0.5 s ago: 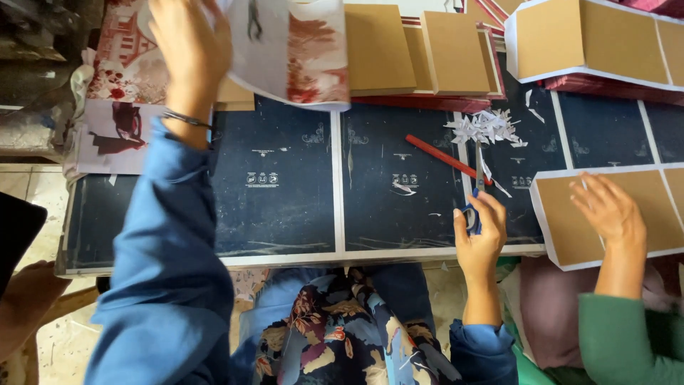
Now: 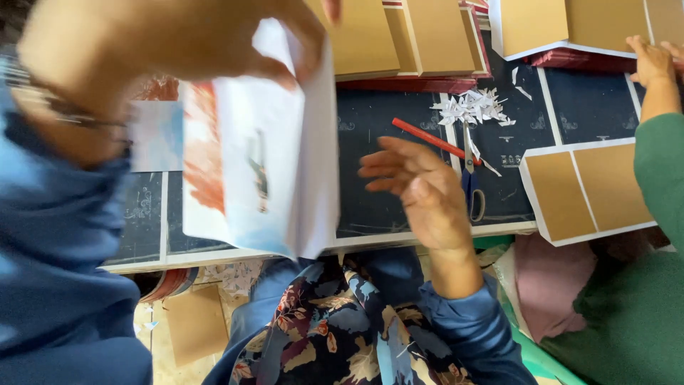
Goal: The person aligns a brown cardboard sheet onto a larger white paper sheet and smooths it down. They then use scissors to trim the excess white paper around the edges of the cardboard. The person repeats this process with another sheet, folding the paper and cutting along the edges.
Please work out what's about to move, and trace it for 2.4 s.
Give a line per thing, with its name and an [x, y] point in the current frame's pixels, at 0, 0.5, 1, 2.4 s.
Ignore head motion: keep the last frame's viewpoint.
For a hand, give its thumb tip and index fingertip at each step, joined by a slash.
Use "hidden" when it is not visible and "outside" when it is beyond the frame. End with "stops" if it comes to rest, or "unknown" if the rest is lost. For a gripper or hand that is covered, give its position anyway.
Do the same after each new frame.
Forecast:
white paper sheet with printed picture side: [262, 144] [361, 186] [366, 171] [257, 205]
left hand: [304, 98]/[309, 99] [372, 174]/[362, 131] [314, 164]/[326, 118] [106, 215]/[104, 198]
right hand: [412, 187]/[387, 143] [387, 187]/[384, 159] [420, 184]/[418, 156] [436, 186]/[432, 186]

